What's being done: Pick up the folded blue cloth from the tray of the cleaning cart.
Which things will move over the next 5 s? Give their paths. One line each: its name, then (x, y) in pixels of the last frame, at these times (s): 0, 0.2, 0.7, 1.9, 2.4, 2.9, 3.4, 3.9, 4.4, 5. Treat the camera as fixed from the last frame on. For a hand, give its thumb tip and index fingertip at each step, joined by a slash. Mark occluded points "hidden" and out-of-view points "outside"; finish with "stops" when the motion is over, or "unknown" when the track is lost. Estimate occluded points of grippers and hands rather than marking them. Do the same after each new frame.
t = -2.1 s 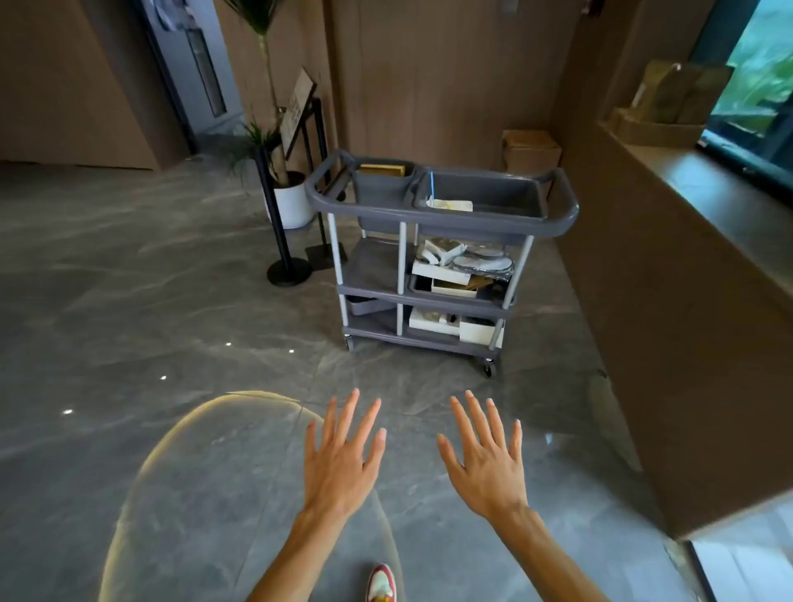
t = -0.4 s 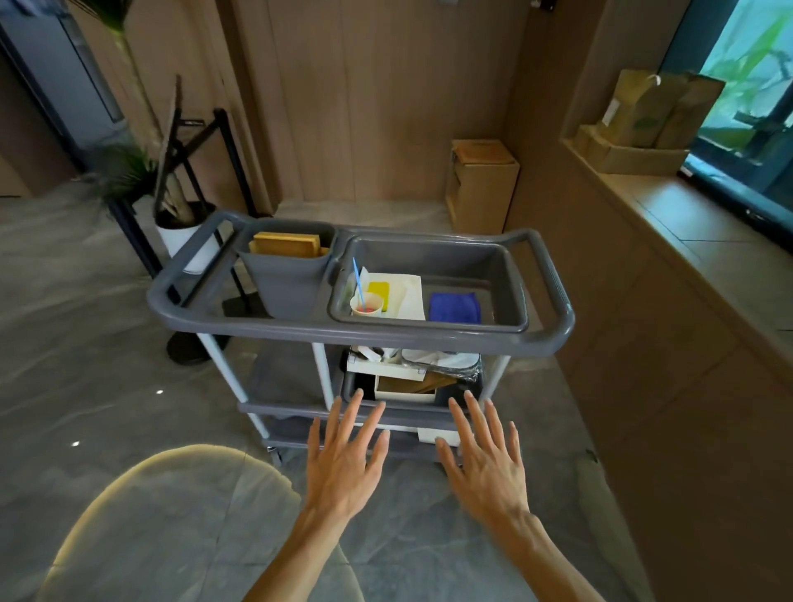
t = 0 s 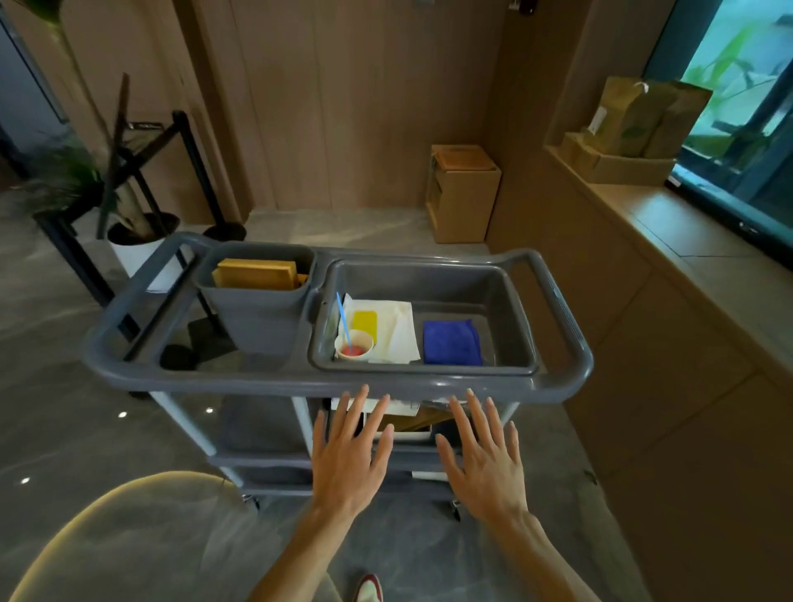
blue cloth: (451, 343) (451, 343) (451, 343) (451, 343) (451, 343) (451, 343) (449, 340) (450, 338) (449, 336) (452, 321)
left hand: (389, 427)/(384, 396) (382, 383)/(379, 358) (392, 342)/(389, 324) (430, 322)/(421, 316) (430, 337)/(423, 325) (438, 339)/(432, 333) (433, 344)/(425, 334) (430, 347)/(423, 338) (429, 340)/(425, 338) (428, 317)/(426, 316)
right hand: (440, 438)/(457, 396) (430, 394)/(449, 360) (433, 348)/(452, 321) (459, 330)/(467, 311) (462, 339)/(469, 321) (456, 342)/(456, 334) (466, 346)/(461, 337) (471, 334)/(471, 331) (471, 330)/(468, 329) (479, 329)/(476, 315)

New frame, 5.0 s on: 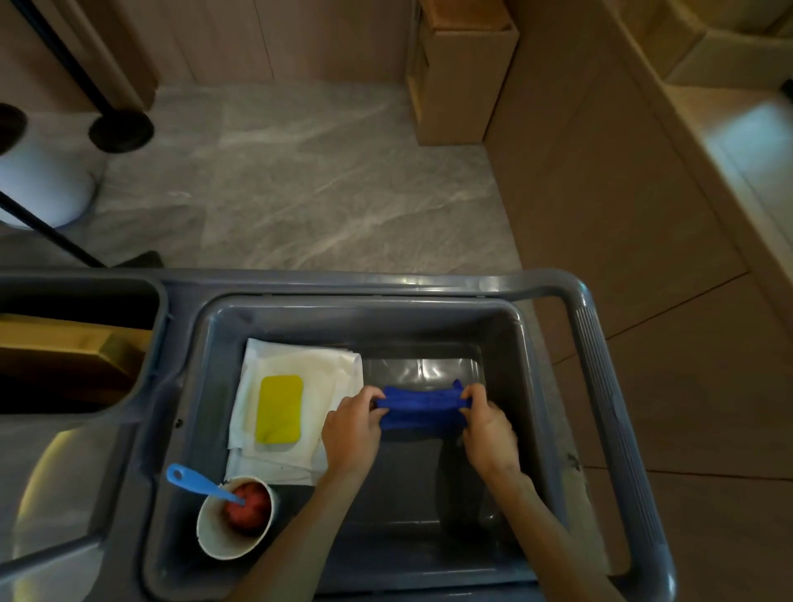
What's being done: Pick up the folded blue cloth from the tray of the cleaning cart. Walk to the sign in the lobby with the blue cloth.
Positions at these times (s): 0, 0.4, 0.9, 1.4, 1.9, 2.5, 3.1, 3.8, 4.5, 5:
blue cloth: (423, 408) (424, 394) (433, 348) (448, 276) (432, 300) (328, 378) outside outside hidden hidden
left hand: (383, 403)/(381, 395) (377, 389)/(376, 380) (374, 335)/(382, 327) (366, 254)/(369, 238) (352, 287)/(352, 274) (242, 403)/(237, 384) outside unknown
right hand: (468, 426)/(464, 398) (469, 397)/(466, 383) (484, 338)/(482, 327) (516, 258)/(514, 243) (497, 278)/(497, 256) (383, 337)/(380, 319) (149, 508)/(118, 511) outside unknown

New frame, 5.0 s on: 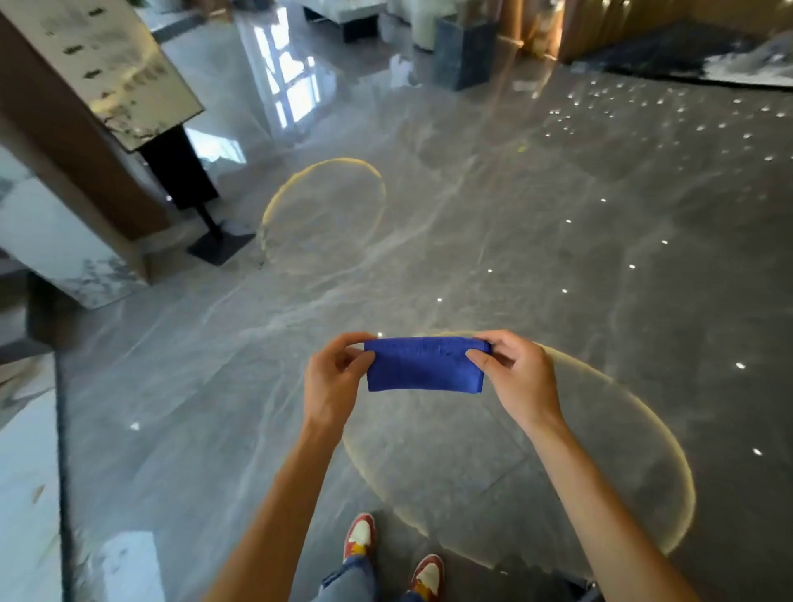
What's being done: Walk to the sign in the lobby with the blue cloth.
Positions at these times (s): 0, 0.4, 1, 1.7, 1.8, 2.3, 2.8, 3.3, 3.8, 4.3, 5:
blue cloth: (426, 364) (339, 362) (191, 345) (155, 269) (159, 252) (184, 201) (169, 168) (144, 140) (138, 123) (141, 87) (133, 60)
left hand: (364, 357)/(376, 342) (277, 365)/(282, 349) (134, 359)/(134, 345) (104, 287)/(101, 274) (109, 269)/(105, 255) (142, 215)/(138, 202) (131, 179)/(130, 168) (109, 147)/(105, 135) (109, 133)/(105, 123) (114, 96)/(111, 83) (107, 65)/(104, 55)
right hand: (473, 355)/(471, 342) (384, 346)/(380, 336) (239, 321)/(228, 312) (192, 248)/(181, 236) (195, 231)/(185, 221) (214, 185)/(209, 178) (195, 156)/(189, 147) (171, 131)/(166, 125) (160, 112)/(155, 104) (162, 81)/(155, 72) (152, 54)/(148, 49)

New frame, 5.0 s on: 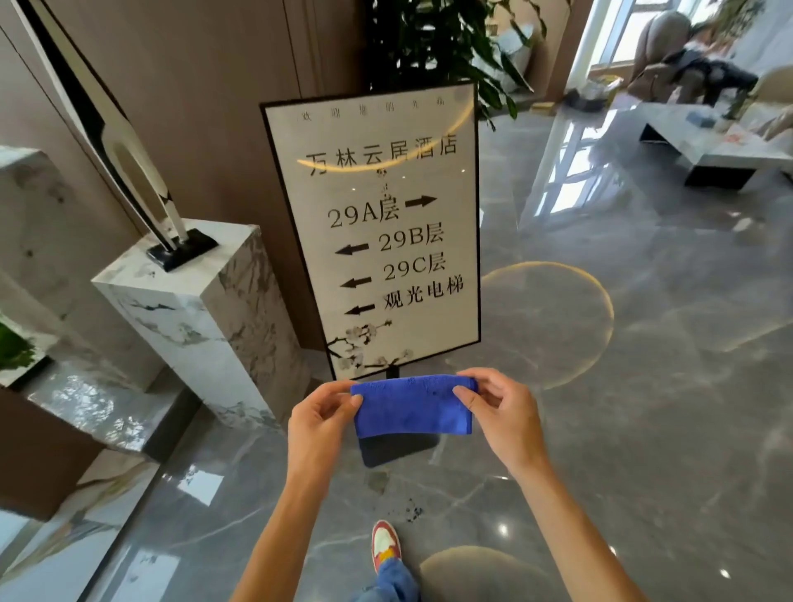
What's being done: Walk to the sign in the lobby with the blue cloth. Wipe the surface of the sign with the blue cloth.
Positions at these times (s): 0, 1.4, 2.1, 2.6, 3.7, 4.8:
blue cloth: (413, 406) (429, 249) (433, 248) (424, 256) (494, 164) (420, 164)
left hand: (357, 398)/(363, 388) (395, 243)/(394, 252) (407, 249)/(406, 242) (402, 247)/(399, 241) (301, 196)/(282, 180) (297, 198)/(281, 176)
right hand: (458, 393)/(459, 380) (456, 235)/(454, 224) (450, 228)/(432, 239) (438, 238)/(416, 248) (502, 155)/(487, 155) (418, 160)/(432, 135)

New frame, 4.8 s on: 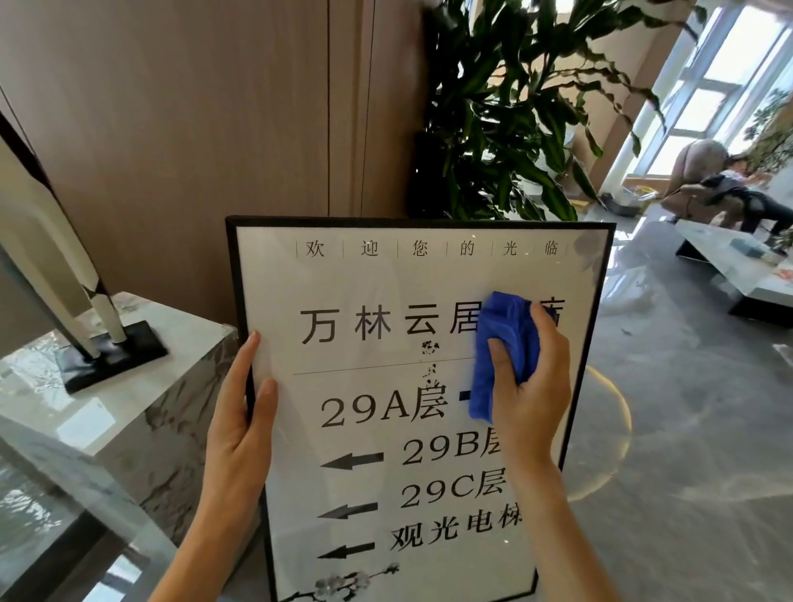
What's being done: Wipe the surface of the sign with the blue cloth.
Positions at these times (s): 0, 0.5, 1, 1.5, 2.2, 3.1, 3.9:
blue cloth: (506, 348) (511, 346) (514, 344) (519, 336) (413, 343) (559, 313) (396, 338)
left hand: (268, 384)/(248, 337) (267, 384)/(251, 339) (265, 383)/(252, 340) (270, 381)/(263, 343) (272, 387)/(262, 349) (272, 387)/(261, 350) (269, 384)/(253, 347)
right hand: (502, 339)/(536, 305) (506, 343)/(507, 313) (513, 346)/(514, 326) (503, 339)/(526, 299) (396, 353)/(402, 308) (547, 311)/(582, 293) (379, 349)/(391, 323)

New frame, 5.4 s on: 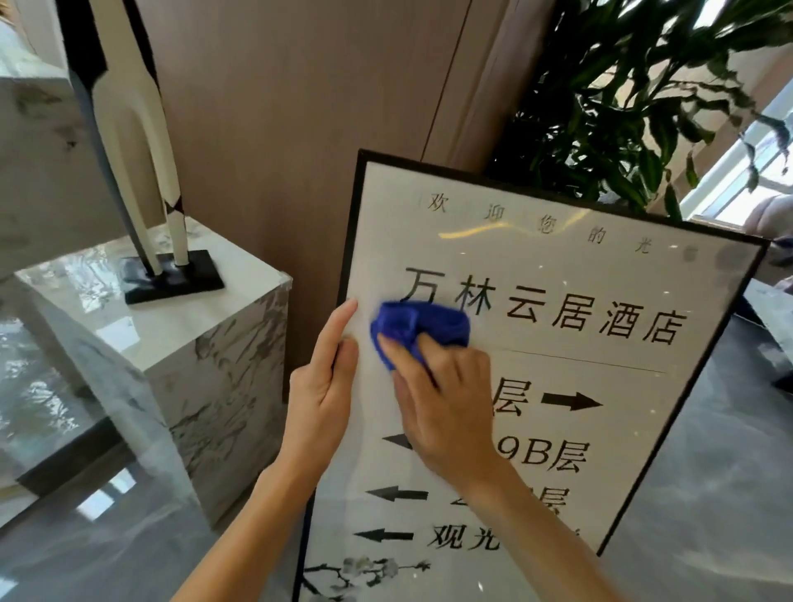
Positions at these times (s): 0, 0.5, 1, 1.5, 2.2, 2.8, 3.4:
blue cloth: (419, 335) (468, 428) (671, 347) (609, 361) (533, 412) (561, 462) (417, 479)
left hand: (348, 344)/(351, 302) (351, 340)/(356, 302) (351, 358)/(356, 321) (337, 383)/(343, 346) (337, 386)/(340, 344) (339, 387)/(344, 356) (334, 388)/(330, 345)
right hand: (395, 368)/(391, 329) (459, 441)/(452, 422) (659, 359)/(679, 320) (591, 368)/(611, 336) (498, 412)/(485, 399) (547, 473)/(570, 445) (399, 494)/(389, 478)

